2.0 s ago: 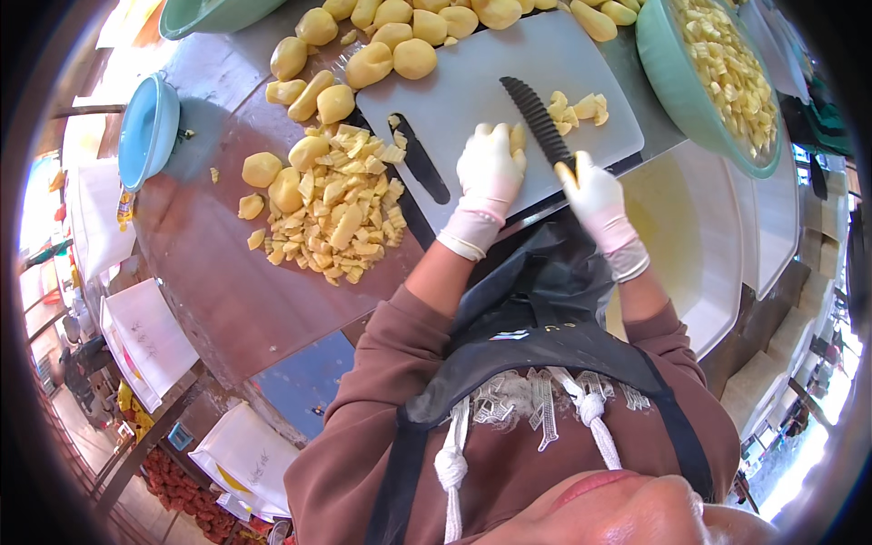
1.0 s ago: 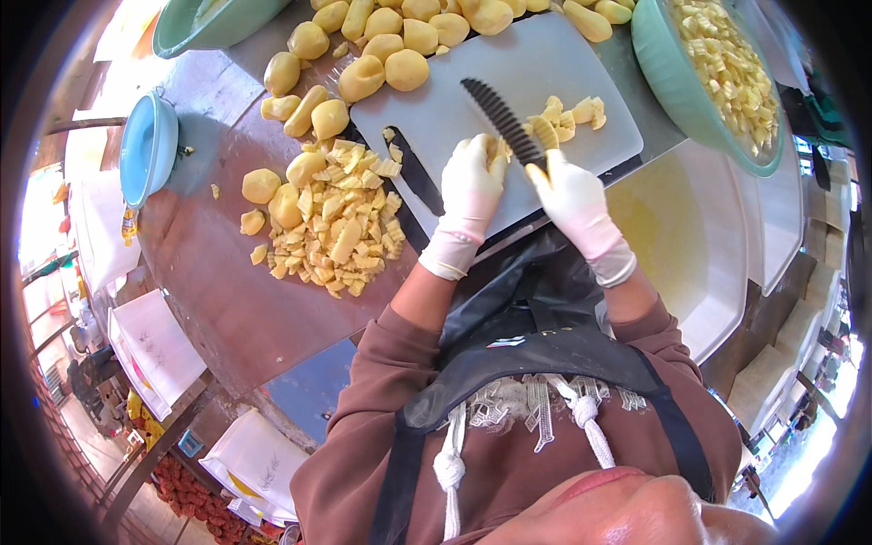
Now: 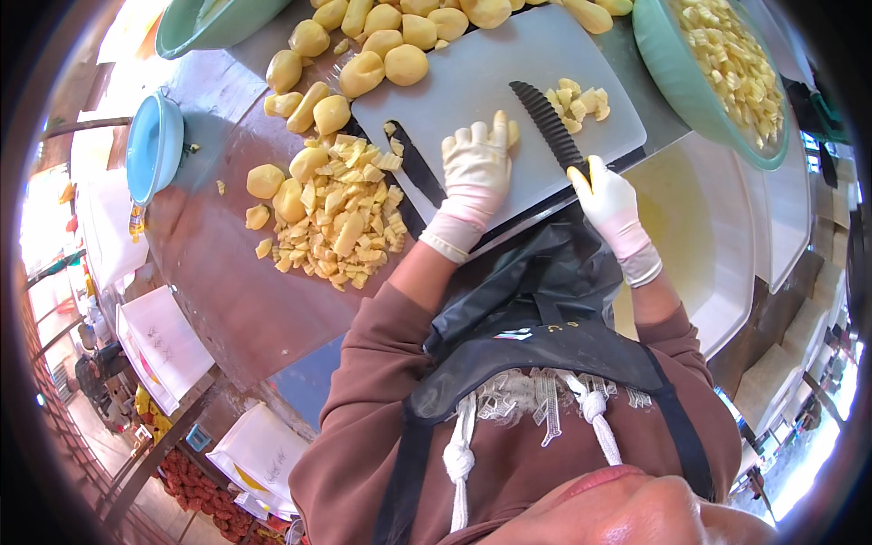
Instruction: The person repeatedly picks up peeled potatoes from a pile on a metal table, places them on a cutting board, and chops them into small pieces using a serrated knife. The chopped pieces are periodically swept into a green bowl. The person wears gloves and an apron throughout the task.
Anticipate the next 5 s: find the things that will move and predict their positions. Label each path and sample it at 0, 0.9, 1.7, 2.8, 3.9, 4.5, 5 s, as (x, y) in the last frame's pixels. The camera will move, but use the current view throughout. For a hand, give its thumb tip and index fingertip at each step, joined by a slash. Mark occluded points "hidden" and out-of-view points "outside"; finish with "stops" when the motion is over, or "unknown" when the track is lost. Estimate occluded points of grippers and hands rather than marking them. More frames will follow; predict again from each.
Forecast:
black serrated crinkle knife: (565, 150) (538, 149) (545, 149) (574, 125) (532, 137) (546, 137) (533, 138)
peeled potato with a trimmed end: (309, 162) (309, 162) (309, 162) (312, 156) (503, 131) stops
left hand: (510, 159)/(501, 116) (502, 164)/(492, 161) (466, 133)/(465, 135) (309, 163)/(304, 137) (500, 146)/(488, 139) (505, 138)/(491, 137) (504, 134)/(495, 138)
right hand: (568, 172)/(585, 171) (549, 169)/(569, 168) (555, 166)/(563, 160) (580, 139)/(588, 145) (539, 161)/(554, 160) (549, 164)/(565, 163) (540, 166)/(560, 167)

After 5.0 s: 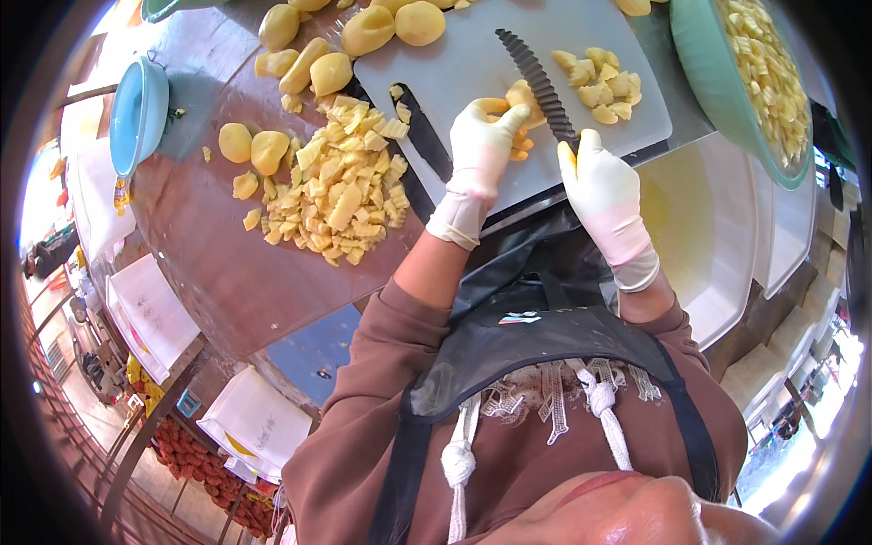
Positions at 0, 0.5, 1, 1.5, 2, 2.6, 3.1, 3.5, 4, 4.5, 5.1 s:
black serrated crinkle knife: (556, 116) (559, 117) (559, 114) (556, 115) (564, 108) (552, 115) (536, 112) (602, 99) (629, 107) (568, 125) (550, 129)
left hand: (524, 108)/(512, 110) (540, 105)/(505, 98) (512, 106)/(505, 100) (525, 111)/(507, 100) (544, 98)/(519, 87) (508, 120)/(497, 107) (516, 118)/(505, 114) (553, 116)/(566, 105) (555, 92)/(557, 81) (518, 130)/(509, 119) (500, 125)/(492, 113)
right hand: (561, 147)/(582, 151) (563, 135)/(580, 139) (561, 137)/(583, 142) (559, 142)/(581, 148) (569, 133)/(586, 137) (562, 131)/(580, 128) (544, 134)/(565, 136) (599, 128)/(615, 135) (619, 134)/(627, 138) (575, 150)/(589, 147) (566, 152)/(584, 152)

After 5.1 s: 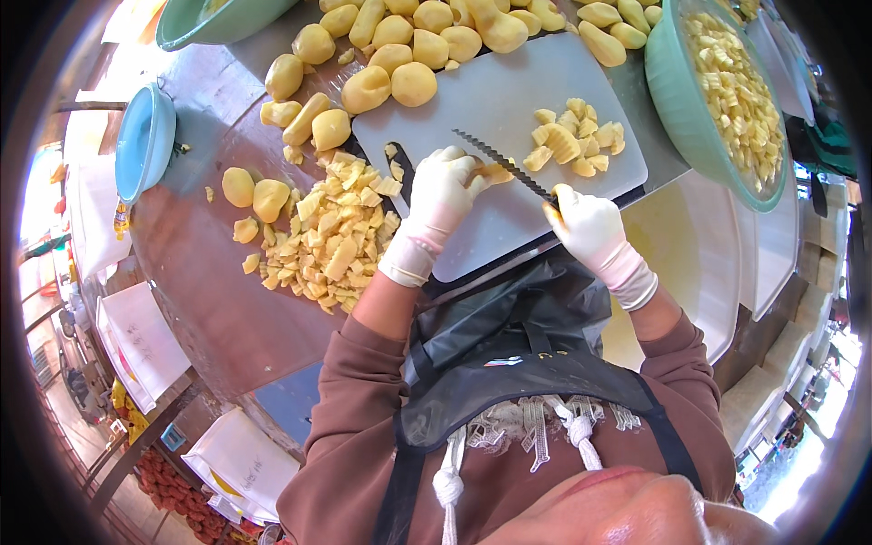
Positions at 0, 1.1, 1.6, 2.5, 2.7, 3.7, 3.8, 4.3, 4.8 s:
black serrated crinkle knife: (531, 184) (609, 156) (560, 175) (546, 200) (523, 191) (528, 186) (522, 182) (512, 181) (511, 191)
crinkle-cut potato half: (561, 143) hidden (469, 107) (497, 174) (494, 176) (495, 182) (494, 182) (489, 184) hidden
left hand: (485, 181)/(478, 170) (555, 156)/(563, 149) (480, 116)/(460, 98) (486, 182)/(474, 159) (480, 188)/(471, 176) (482, 194)/(474, 174) (483, 192)/(476, 178) (493, 193)/(482, 185) (462, 199)/(459, 185)
right hand: (547, 205)/(563, 203) (604, 184)/(613, 180) (563, 208)/(571, 204) (554, 225)/(569, 223) (531, 216)/(548, 217) (540, 207)/(558, 202) (534, 204)/(552, 201) (519, 204)/(539, 206) (522, 209)/(540, 208)

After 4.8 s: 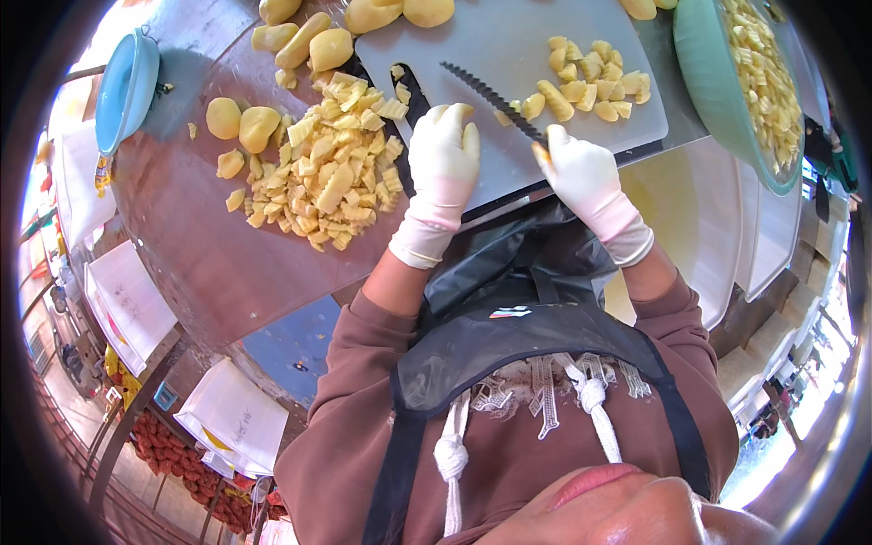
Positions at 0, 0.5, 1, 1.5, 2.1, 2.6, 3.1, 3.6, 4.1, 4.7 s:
black serrated crinkle knife: (526, 125) (525, 126) (628, 126) (691, 150) (624, 135) (560, 129) (542, 125) (541, 130) (566, 132) (682, 210)
small potato strip: (555, 99) (555, 99) (551, 100) (568, 102) (535, 121) (529, 122) (525, 128) (520, 127) hidden hidden
left hand: (473, 130)/(470, 114) (479, 120)/(466, 108) (539, 110)/(524, 101) (563, 134)/(578, 112) (524, 134)/(521, 118) (511, 137)/(506, 126) (521, 142)/(511, 139) (512, 137)/(506, 126) (544, 135)/(521, 100) (616, 196)/(626, 174)
right hand: (537, 146)/(556, 146) (535, 150)/(555, 152) (627, 154)/(638, 152) (679, 169)/(680, 172) (620, 162)/(631, 160) (574, 149)/(592, 146) (550, 148)/(570, 151) (558, 152)/(574, 151) (576, 161)/(592, 161) (674, 226)/(671, 228)

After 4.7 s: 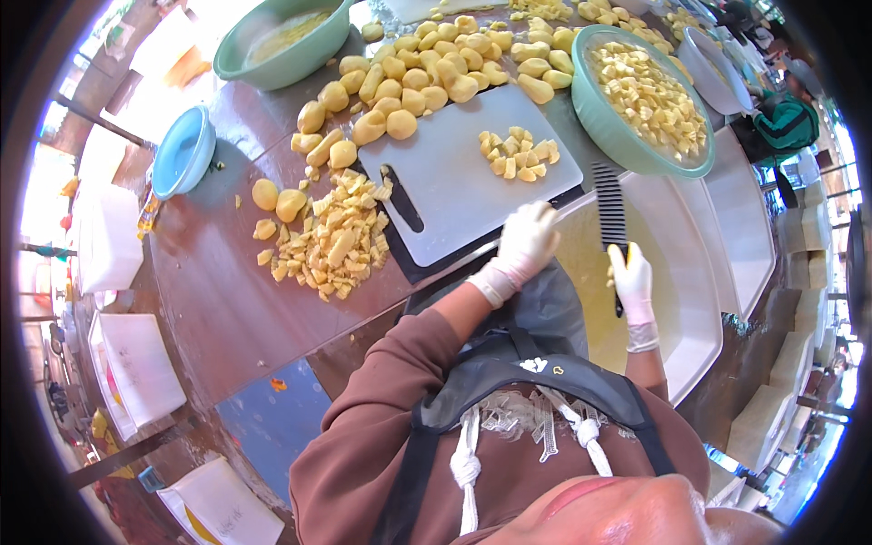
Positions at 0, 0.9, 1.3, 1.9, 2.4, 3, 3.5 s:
black serrated crinkle knife: (613, 232) (544, 204) (522, 200) (531, 160) (651, 154) (512, 201) (494, 180)
bunch of chopped potato pieces: (518, 154) (500, 158) (505, 158) (534, 109) hidden hidden hidden
left hand: (554, 238)/(555, 217) (545, 175)/(531, 156) (528, 159)/(520, 148) (545, 107)/(537, 99) (551, 87)/(542, 62) (513, 169)/(505, 131) (502, 143)/(497, 133)
right hand: (610, 246)/(612, 252) (541, 213)/(540, 225) (511, 208)/(515, 219) (521, 164)/(527, 176) (640, 170)/(643, 181) (508, 212)/(509, 223) (484, 190)/(487, 201)

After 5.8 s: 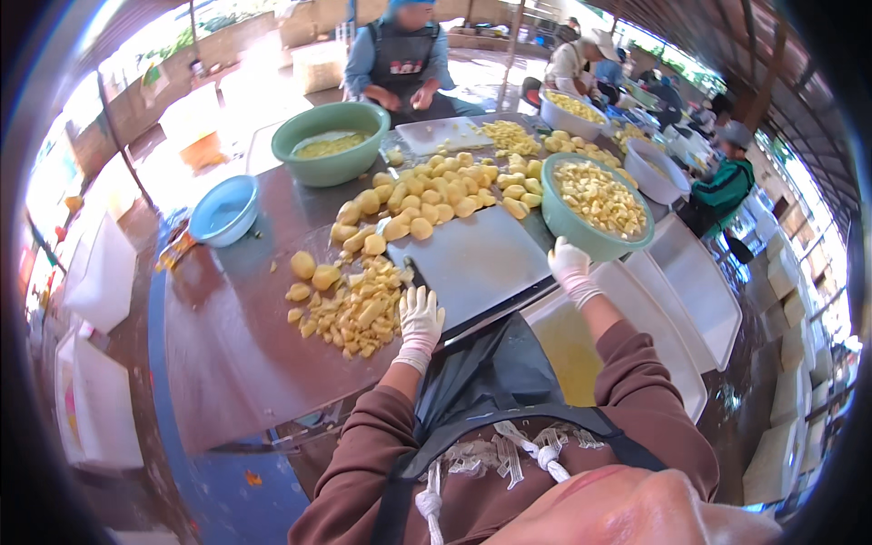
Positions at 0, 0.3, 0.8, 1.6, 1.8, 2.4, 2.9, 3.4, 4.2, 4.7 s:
black serrated crinkle knife: hidden (506, 272) (511, 275) (511, 289) (508, 289) (500, 289) (493, 288) (490, 282) stops
smooth oval peeled potato: (302, 264) (302, 264) (298, 269) (346, 250) (355, 248) (347, 243) (460, 269) (470, 278) (471, 278) (477, 274)
lumpy peeled potato: (326, 277) (326, 277) (319, 282) (355, 260) stops
left hand: (443, 312)/(434, 293) (420, 312)/(412, 293) (324, 265)/(305, 256) (365, 258)/(357, 247) (370, 261)/(364, 245) (362, 247)/(351, 239) (473, 274)/(463, 258) (463, 278)/(457, 280) (471, 275)/(459, 280) (462, 275)/(462, 278)
right hand: (554, 250)/(563, 249) (514, 286)/(520, 283) (515, 294)/(523, 286) (515, 309)/(525, 298) (511, 309)/(522, 299) (504, 308)/(515, 299) (497, 300)/(503, 304) (492, 294)/(504, 299) (487, 295)/(494, 304) (489, 292)/(502, 297)

